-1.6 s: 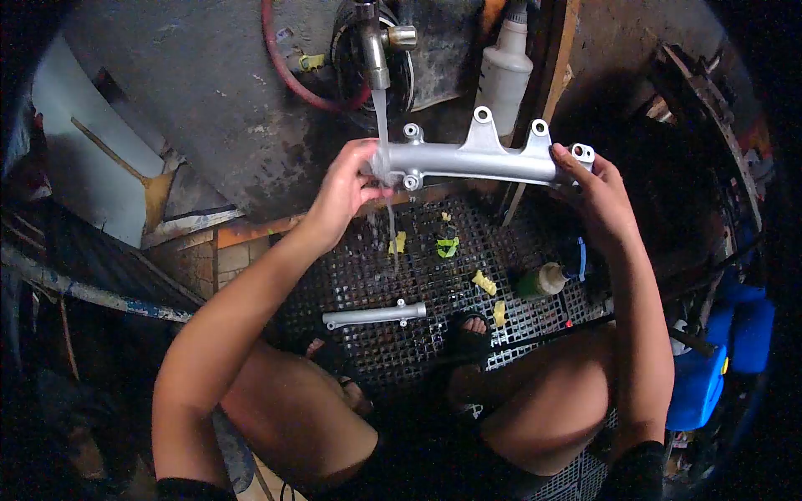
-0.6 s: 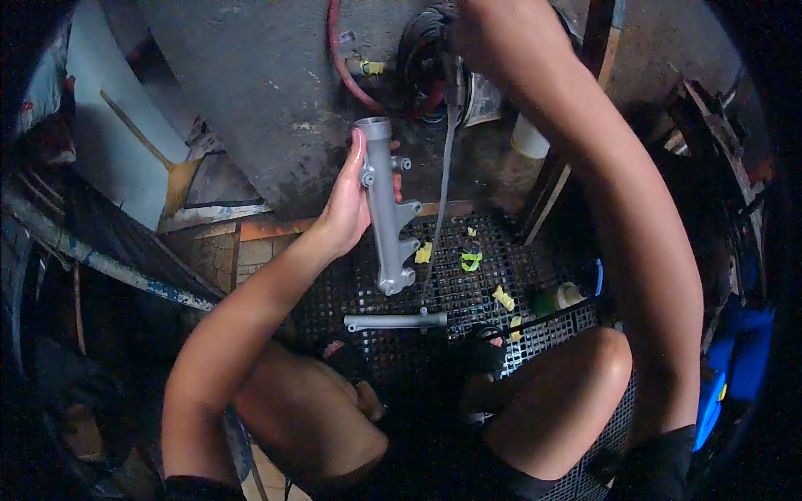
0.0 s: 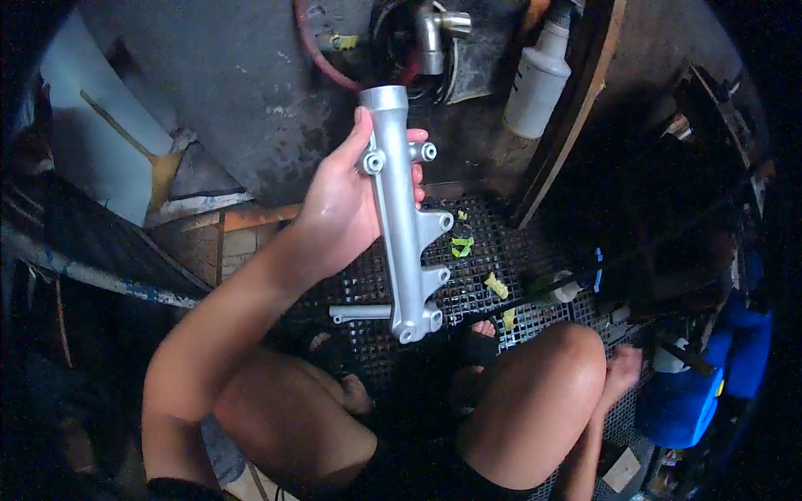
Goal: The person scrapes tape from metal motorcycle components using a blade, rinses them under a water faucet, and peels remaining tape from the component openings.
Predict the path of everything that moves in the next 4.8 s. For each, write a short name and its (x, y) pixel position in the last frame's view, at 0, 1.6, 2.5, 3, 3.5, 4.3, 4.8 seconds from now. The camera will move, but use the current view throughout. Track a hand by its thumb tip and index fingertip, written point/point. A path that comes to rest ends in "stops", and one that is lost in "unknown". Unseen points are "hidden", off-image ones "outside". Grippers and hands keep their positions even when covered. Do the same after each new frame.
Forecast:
silver fork tube with side brackets: (401, 219) (420, 268) (503, 324) (534, 371) (554, 366) stops
white-handled craft knife: hidden hidden (624, 408) (627, 375) (624, 358) (614, 342) (613, 348)
left hand: (356, 112)/(423, 138) (365, 112)/(448, 164) (515, 195)/(554, 260) (530, 252)/(581, 314) (553, 267)/(595, 316) (556, 275)/(593, 318) (557, 278)/(593, 315)
right hand: (572, 336)/(580, 321) (578, 382)/(575, 380) (599, 392)/(612, 372) (615, 366)/(611, 349) (632, 349)/(616, 348) (618, 325)/(599, 331) (624, 333)/(597, 338)

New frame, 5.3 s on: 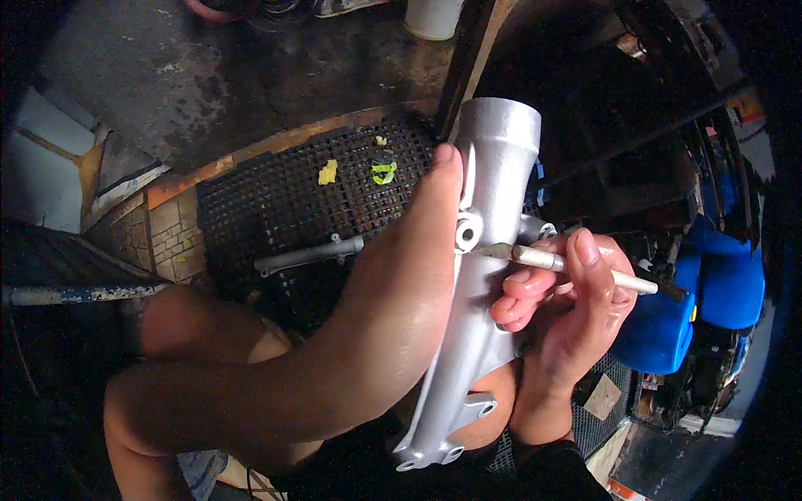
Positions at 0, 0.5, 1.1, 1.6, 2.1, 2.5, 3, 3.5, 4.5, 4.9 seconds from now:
white-handled craft knife: (574, 267) (567, 263) (567, 265) (557, 264) (571, 267) (567, 268) (557, 264) (554, 261) (561, 270) (565, 267)
left hand: (441, 149)/(494, 252) (446, 141)/(509, 245) (448, 139)/(518, 244) (428, 152)/(511, 223) (456, 139)/(525, 252) (444, 152)/(505, 246) (429, 144)/(499, 255) (428, 147)/(501, 264) (433, 148)/(505, 267) (445, 144)/(510, 267)
right hand: (589, 235)/(543, 248) (584, 241)/(543, 243) (584, 232)/(542, 243) (572, 227)/(528, 242) (590, 234)/(547, 246) (591, 231)/(544, 247) (574, 230)/(530, 243) (575, 219)/(521, 242) (581, 231)/(529, 248) (586, 236)/(527, 253)

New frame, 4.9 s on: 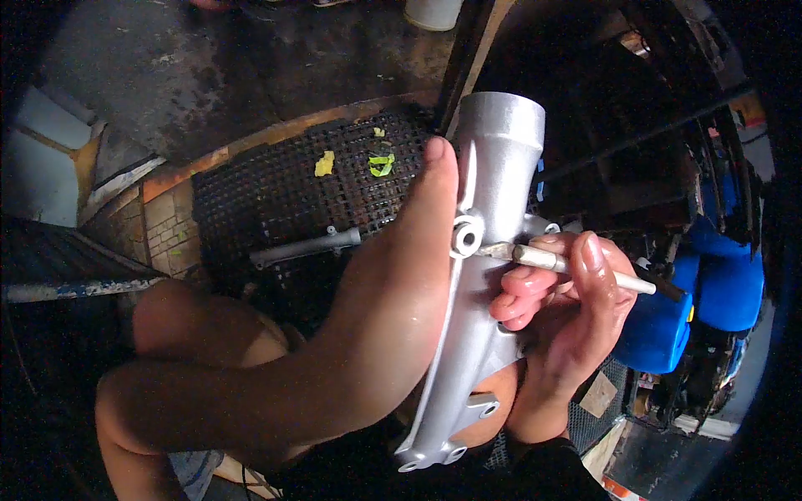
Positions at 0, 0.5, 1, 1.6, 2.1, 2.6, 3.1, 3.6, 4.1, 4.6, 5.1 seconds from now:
silver fork tube with side brackets: (472, 292) (485, 301) (538, 328) (549, 322) (540, 322) (525, 325) (532, 327) (593, 303) (551, 328) (519, 342) (515, 348)
slim silver fork tube: (306, 247) (306, 247) (306, 247) (305, 243) (214, 162) (250, 173) outside (326, 121) (317, 147) (333, 134) (294, 109)
white-handled craft knife: (570, 267) (666, 308) hidden hidden hidden hidden (657, 251) (667, 227) (658, 232) (652, 237) (653, 246)
left hand: (444, 132)/(512, 266) (437, 114)/(526, 227) (303, 122)/(274, 131) (280, 265)/(269, 249) (184, 191)/(229, 205) (187, 175)/(202, 150) outside (300, 100)/(294, 91) (309, 64)/(288, 96) (334, 74)/(327, 104) (301, 51)/(297, 73)
right hand: (593, 235)/(530, 251) (687, 246)/(656, 164) (650, 176)/(597, 120) (651, 181)/(610, 134) (643, 184)/(600, 136) (642, 178)/(593, 119) (654, 183)/(601, 124) (663, 196)/(613, 124) (650, 199)/(594, 124) stops

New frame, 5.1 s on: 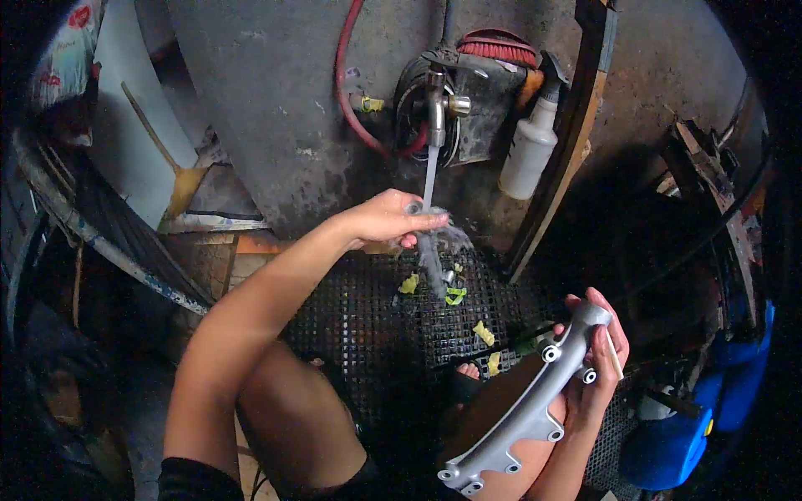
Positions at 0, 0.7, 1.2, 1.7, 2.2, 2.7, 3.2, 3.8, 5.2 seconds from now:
silver fork tube with side brackets: (533, 403) (528, 406) (538, 389) (514, 418) (490, 419) (491, 424) (508, 409) (513, 394) (404, 257)
slim silver fork tube: (430, 254) (418, 295) (320, 265) hidden hidden (120, 480) hidden hidden hidden
white-handled craft knife: (613, 351) (612, 355) hidden hidden hidden hidden hidden hidden (617, 140)
left hand: (444, 221)/(434, 229) (439, 212)/(411, 240) (319, 226)/(297, 228) unknown
right hand: (603, 327)/(592, 292) (603, 326)/(593, 292) (606, 311)/(590, 283) (604, 333)/(575, 306) (588, 326)/(567, 296) (560, 340)/(568, 307) (587, 326)/(581, 288) (599, 315)/(582, 273) (653, 132)/(626, 78)

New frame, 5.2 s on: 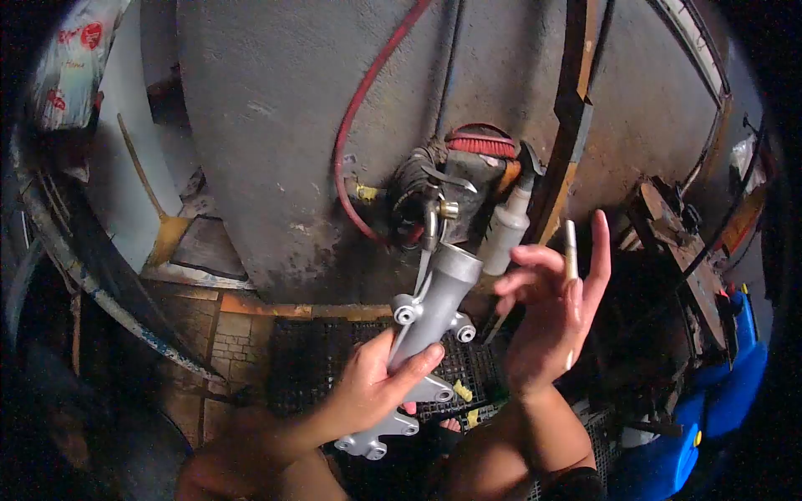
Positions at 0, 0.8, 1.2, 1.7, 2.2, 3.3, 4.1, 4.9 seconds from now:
silver fork tube with side brackets: (411, 351) (405, 348) (389, 345) (384, 340) (355, 343) (390, 333) (392, 338) (394, 343)
white-handled craft knife: (571, 276) (487, 232) (469, 206) (530, 256) (480, 318) (491, 333) (501, 342) (502, 344)
left hand: (435, 353)/(429, 346) (431, 345)/(414, 330) (415, 326)/(407, 328) (402, 317)/(381, 304) (301, 267)/(374, 286) (358, 263)/(417, 319) (345, 271)/(418, 274) (347, 275)/(424, 345)
right hand: (595, 280)/(589, 216) (468, 217)/(477, 185) (450, 208)/(458, 185) (531, 236)/(517, 205) (455, 312)/(454, 290) (475, 311)/(481, 316) (488, 328)/(498, 319) (487, 331)/(500, 329)

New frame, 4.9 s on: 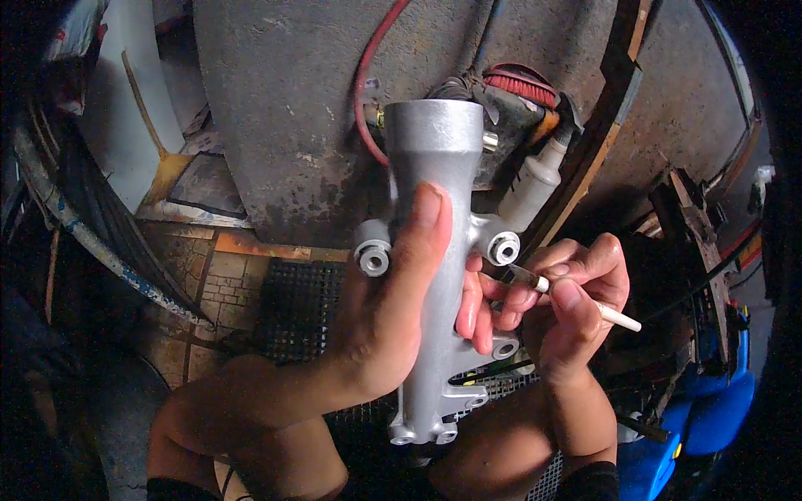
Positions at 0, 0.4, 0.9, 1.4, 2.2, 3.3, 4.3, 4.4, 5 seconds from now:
silver fork tube with side brackets: (436, 282) (432, 286) (406, 291) (409, 307) (418, 319) (414, 325) (427, 312) stops
white-handled craft knife: (576, 298) (580, 297) (588, 265) (566, 279) (575, 258) (579, 257) (551, 330) (552, 329) (586, 324)
left hand: (379, 166)/(470, 291) (378, 177)/(465, 308) (363, 158)/(444, 227) (385, 180)/(434, 229) (420, 188)/(468, 258) (422, 190)/(468, 255) (426, 191)/(453, 245) (429, 192)/(454, 249) (446, 208)/(460, 264)
right hand: (564, 277)/(570, 279) (571, 281)/(573, 274) (619, 273)/(568, 230) (524, 274)/(531, 252) (526, 267)/(529, 249) (539, 266)/(541, 250) (488, 302)/(515, 297) (487, 301)/(514, 297) (542, 310)/(558, 284)

